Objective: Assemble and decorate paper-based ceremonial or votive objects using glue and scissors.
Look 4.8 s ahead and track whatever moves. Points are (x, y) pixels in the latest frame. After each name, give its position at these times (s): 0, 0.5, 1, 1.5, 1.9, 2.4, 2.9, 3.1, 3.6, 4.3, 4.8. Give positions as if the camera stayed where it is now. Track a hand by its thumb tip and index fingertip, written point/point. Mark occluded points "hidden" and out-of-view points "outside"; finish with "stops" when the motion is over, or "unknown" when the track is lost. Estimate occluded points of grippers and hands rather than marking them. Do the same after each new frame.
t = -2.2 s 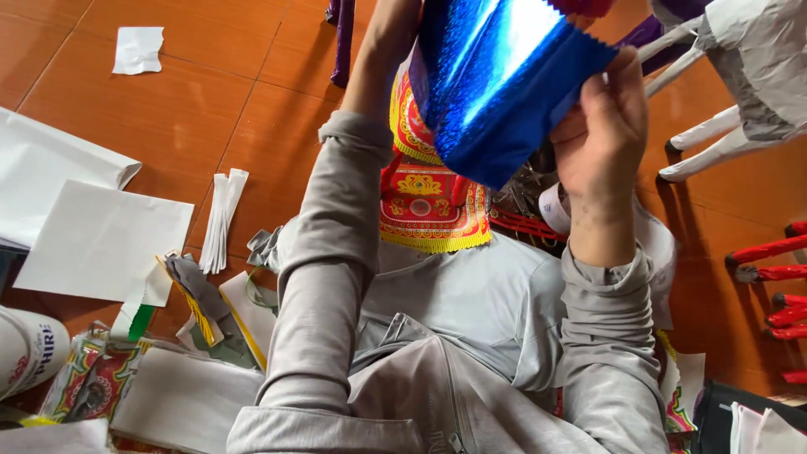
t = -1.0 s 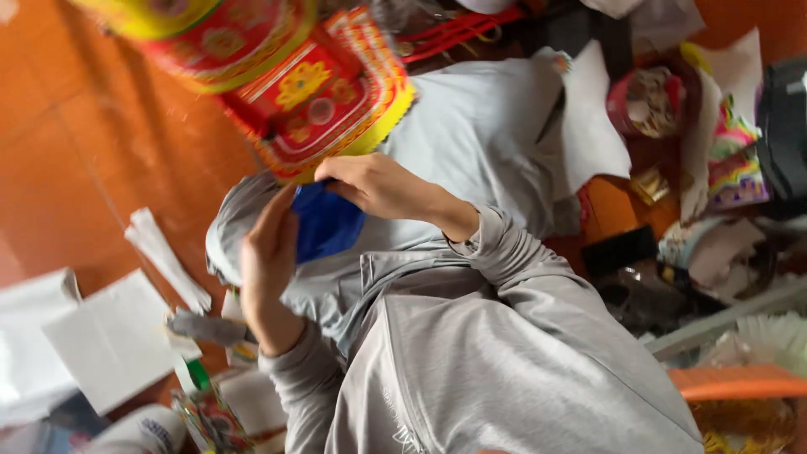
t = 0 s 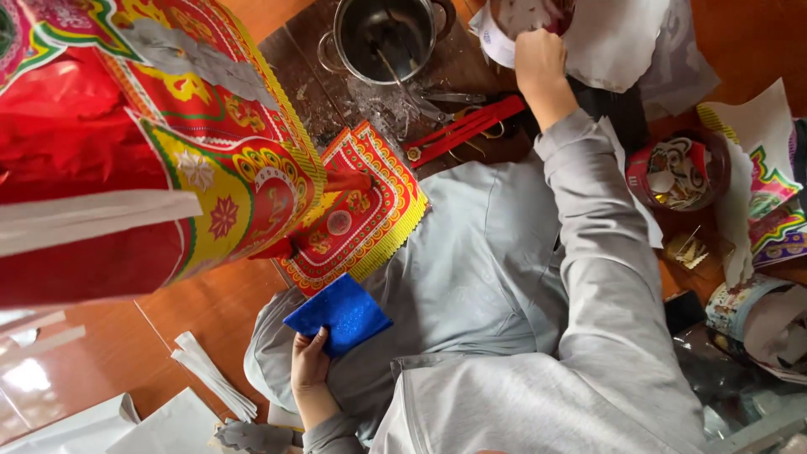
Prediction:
folded blue foil sheet: (338, 314) (344, 312) (343, 312) (343, 313) (343, 315) (296, 290) (253, 310) (244, 323) (240, 327) (266, 320) (290, 314)
black pinking shears: (454, 98) (454, 98) (454, 98) (454, 98) (454, 98) (501, 93) (368, 339) (352, 334) (343, 330) (337, 318) (344, 302)
red ribbon: (464, 129) (464, 129) (459, 133) (518, 93) (527, 93) stops
round white tin of paper cutouts: (517, 25) (501, 28) stops
left hand: (321, 328)/(318, 318) (326, 325)/(323, 315) (326, 326)/(323, 315) (326, 328)/(323, 316) (325, 330)/(323, 319) (290, 316)/(276, 295) (251, 335)/(235, 325) (243, 346)/(229, 338) (240, 348)/(227, 344) (264, 341)/(252, 333) (287, 334)/(277, 325)
right hand: (525, 50)/(525, 54) (506, 100)/(491, 83) (508, 114)/(501, 100) (559, 91)/(562, 87) (505, 123)/(502, 109) (541, 101)/(529, 73) (394, 371)/(362, 314) (374, 370)/(343, 313) (360, 370)/(336, 314) (353, 358)/(334, 308) (353, 340)/(338, 294)

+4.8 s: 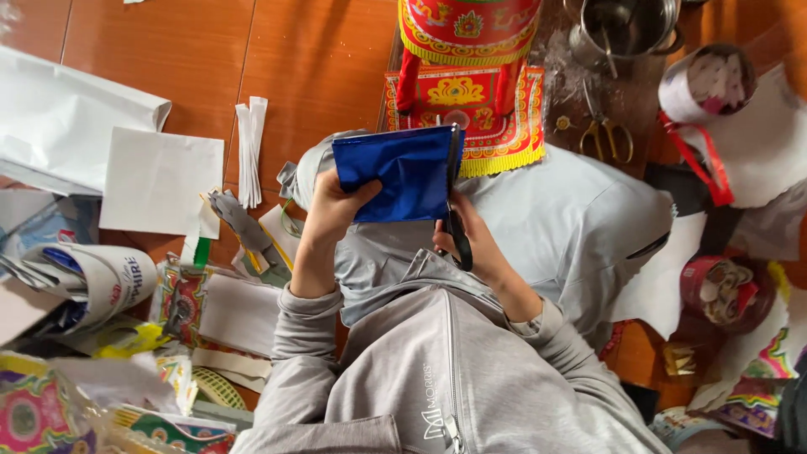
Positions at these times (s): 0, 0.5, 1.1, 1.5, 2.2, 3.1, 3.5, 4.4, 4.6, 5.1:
folded blue foil sheet: (396, 173) (403, 166) (386, 138) (385, 143) (378, 144) (410, 173) (421, 167) (257, 72) stops
black pinking shears: (454, 202) (461, 195) (445, 224) (442, 217) (434, 218) (463, 209) (477, 202) (661, 151) (656, 125) (640, 154)
blue zigzag foil strip: hidden hidden (458, 147) (458, 147) (458, 147) (458, 147) (458, 147) (458, 147) (458, 147) (458, 177)
left hand: (379, 186)/(378, 172) (388, 176)/(386, 165) (372, 152)/(365, 135) (375, 157)/(370, 138) (370, 156)/(364, 141) (400, 181)/(399, 166) (411, 172)/(410, 158) (332, 127)/(335, 129) (437, 159)/(428, 153) (464, 181)/(460, 158)
right hand: (432, 237)/(441, 190) (433, 222)/(446, 185) (431, 268)/(443, 211) (425, 259)/(441, 202) (420, 252)/(430, 207) (431, 236)/(443, 190) (440, 219)/(452, 185) (637, 168)/(672, 141) (645, 147)/(673, 126) (571, 183)/(575, 160)

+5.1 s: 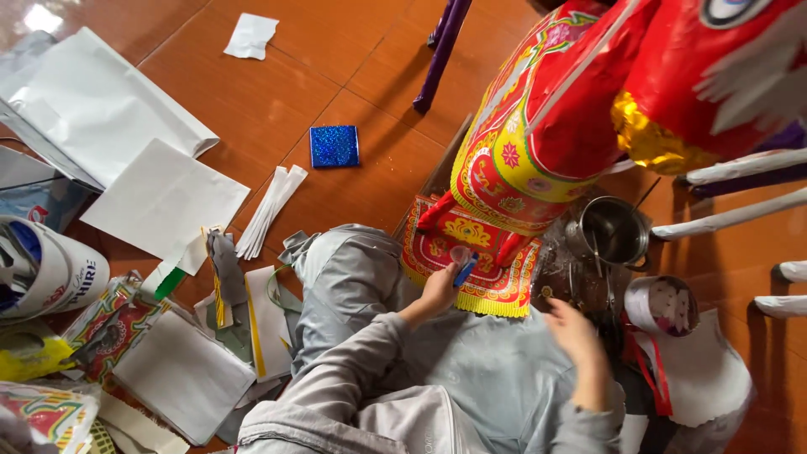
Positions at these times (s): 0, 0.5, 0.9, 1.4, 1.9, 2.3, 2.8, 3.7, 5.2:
blue zigzag foil strip: (467, 270) (467, 286) (441, 274) (448, 286) (465, 300) (457, 298) (494, 289) (479, 301) (478, 319)
blue zigzag foil strip: (460, 271) (443, 272) (421, 268) (402, 274) (389, 284) (321, 255) (303, 275) (395, 324) (299, 252)
left hand: (456, 285)/(459, 264) (449, 287)/(453, 280) (428, 278)/(434, 276) (419, 279)/(418, 276) (408, 273)/(408, 270) (335, 247)/(335, 239) (300, 251)/(299, 251) (379, 335)/(381, 302) (297, 245)/(280, 227)
right hand: (544, 315)/(549, 299) (459, 289)/(464, 289) (436, 293)/(442, 299) (444, 292)/(447, 294) (478, 282)/(477, 280) (489, 282)/(487, 276) (497, 279)/(497, 276) (486, 280)/(483, 280) (481, 289)/(480, 289)

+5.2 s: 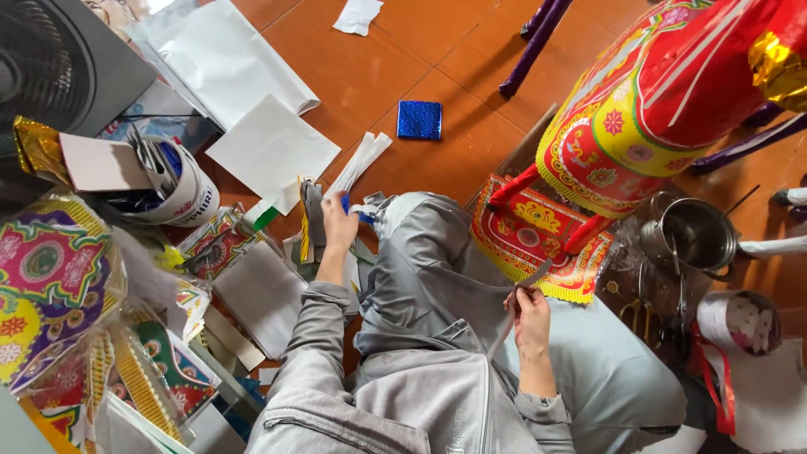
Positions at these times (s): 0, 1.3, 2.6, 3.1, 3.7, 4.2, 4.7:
blue zigzag foil strip: (514, 303) (502, 305) (488, 296) (505, 302) (544, 298) (526, 290) (556, 309)
blue zigzag foil strip: (356, 211) (347, 246) stops
left hand: (352, 210)/(341, 190) (462, 345)/(470, 331) (476, 295)/(480, 285) (453, 261)/(454, 261) (388, 216)/(389, 209) (381, 211)/(381, 208) (451, 258)/(459, 252)
right hand: (520, 286)/(519, 286) (524, 281)/(520, 281) (486, 296)/(485, 299) (530, 289)/(524, 293) (569, 299)/(564, 299) (621, 321)/(614, 320) (535, 303)/(529, 296)

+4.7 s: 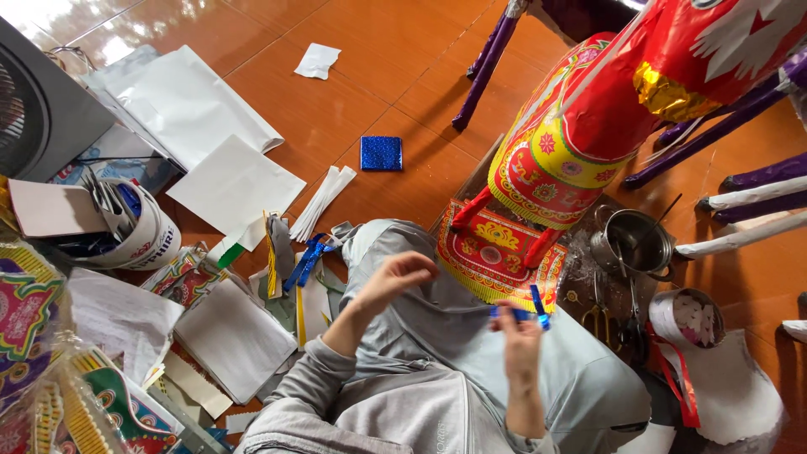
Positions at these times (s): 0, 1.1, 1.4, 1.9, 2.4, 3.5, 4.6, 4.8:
blue zigzag foil strip: (527, 311) (519, 316) (538, 317) (561, 299) (601, 277) (675, 152) (617, 151) (602, 157)
left hand: (425, 272)/(432, 266) (424, 292)/(431, 284) (403, 276)/(410, 267) (383, 230)/(387, 222) (390, 195)/(391, 185) (433, 34)/(431, 20) (578, 42)/(590, 31) (614, 61)/(625, 44)
right hand: (508, 308)/(501, 303) (607, 341)/(608, 337) (672, 362)/(672, 364) (731, 370)/(732, 379) outside outside (772, 149)/(761, 146) (725, 124)/(710, 118)

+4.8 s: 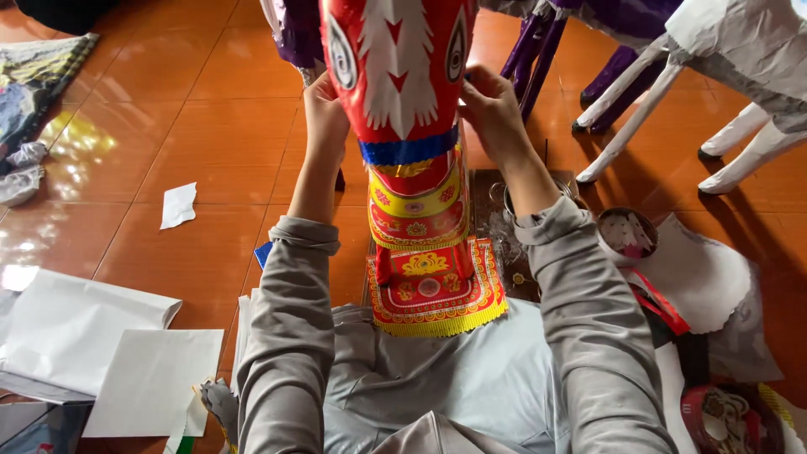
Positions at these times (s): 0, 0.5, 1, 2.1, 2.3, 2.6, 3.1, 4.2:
blue zigzag foil strip: (407, 150) (405, 152) (407, 150) (425, 145) (432, 139) (439, 136) (442, 135) (409, 145)
left hand: (361, 81)/(361, 65) (365, 87)/(357, 67) (341, 104)/(367, 112) (356, 119)/(377, 112) (342, 111)/(360, 80) (341, 108)/(363, 80) (345, 97)/(373, 74) (345, 105)/(373, 98)
right hand: (456, 78)/(446, 79) (446, 82)/(451, 70) (472, 93)/(445, 76) (479, 108)/(459, 94) (471, 108)/(451, 92) (473, 106)/(449, 91) (461, 112)/(443, 108) (455, 104)/(432, 90)

